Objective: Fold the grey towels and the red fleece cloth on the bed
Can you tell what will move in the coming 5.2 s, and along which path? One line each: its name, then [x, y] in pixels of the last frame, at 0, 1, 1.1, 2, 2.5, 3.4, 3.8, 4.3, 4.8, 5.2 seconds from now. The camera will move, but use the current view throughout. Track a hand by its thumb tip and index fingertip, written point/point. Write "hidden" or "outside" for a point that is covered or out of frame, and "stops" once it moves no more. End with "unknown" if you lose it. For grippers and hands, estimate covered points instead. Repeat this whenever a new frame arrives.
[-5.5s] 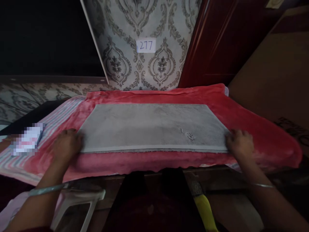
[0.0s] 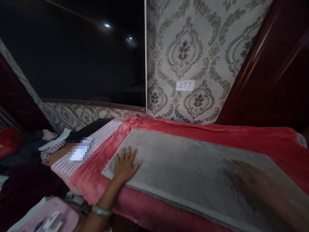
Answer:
left hand: [140, 162]/[136, 150] [131, 169]/[130, 153] [132, 169]/[130, 153] [132, 165]/[130, 154] [162, 185]/[166, 165] [196, 201]/[202, 180] [189, 194]/[202, 181] [193, 192]/[200, 181] [226, 170]/[227, 157] [225, 172]/[230, 162]

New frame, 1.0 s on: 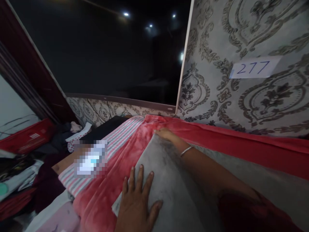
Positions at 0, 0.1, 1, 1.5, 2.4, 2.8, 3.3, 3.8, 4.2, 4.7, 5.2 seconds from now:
left hand: [154, 199]/[153, 174] [155, 200]/[154, 174] [156, 196]/[153, 173] outside/[226, 219] outside outside outside outside outside outside outside

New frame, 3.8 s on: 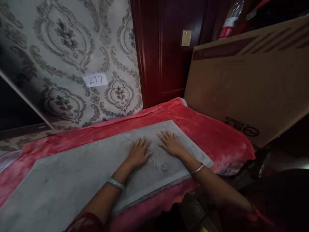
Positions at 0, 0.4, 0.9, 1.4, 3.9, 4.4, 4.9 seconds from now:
grey towel: [104, 171] [104, 171] [104, 171] [104, 171] [138, 169] [103, 177] [106, 179]
left hand: [149, 151]/[149, 140] [150, 153]/[152, 143] [153, 156]/[157, 147] [158, 157]/[161, 151] outside/[137, 210] [55, 200]/[77, 184] [69, 200]/[78, 186]
right hand: [159, 143]/[157, 134] [161, 127]/[161, 122] [161, 126]/[162, 122] [169, 147]/[168, 139] unknown

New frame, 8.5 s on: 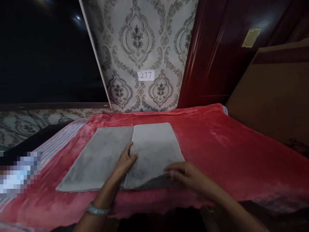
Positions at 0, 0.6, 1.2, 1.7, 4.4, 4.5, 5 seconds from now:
grey towel: [133, 155] [137, 156] [133, 153] [133, 153] [152, 153] stops
left hand: [136, 154]/[133, 143] [133, 159]/[133, 146] [147, 162]/[146, 148] [168, 180]/[167, 161] unknown
right hand: [169, 173]/[162, 175] [166, 126]/[164, 125] [150, 132]/[149, 123] [152, 133]/[149, 129] [163, 136]/[162, 130] [164, 138]/[163, 132] [165, 137]/[166, 131]

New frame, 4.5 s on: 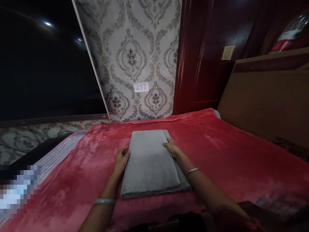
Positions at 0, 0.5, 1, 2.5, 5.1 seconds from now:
grey towel: [151, 160] [151, 160] [151, 159] [151, 160] [141, 162]
left hand: [131, 149]/[130, 147] [133, 153]/[131, 149] [135, 155]/[131, 150] [132, 181]/[132, 174] [118, 150]/[115, 151]
right hand: [162, 143]/[160, 138] [162, 143]/[163, 136] [165, 151]/[167, 138] [142, 138]/[142, 135] [167, 144]/[167, 147]

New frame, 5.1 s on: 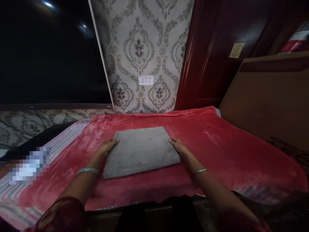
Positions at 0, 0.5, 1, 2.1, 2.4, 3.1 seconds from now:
left hand: [121, 137]/[118, 139] [119, 148]/[115, 144] unknown
right hand: [167, 136]/[167, 138] [168, 147]/[167, 144] [174, 158]/[172, 148] [147, 140]/[148, 134] [146, 140]/[147, 134] [159, 140]/[162, 134]

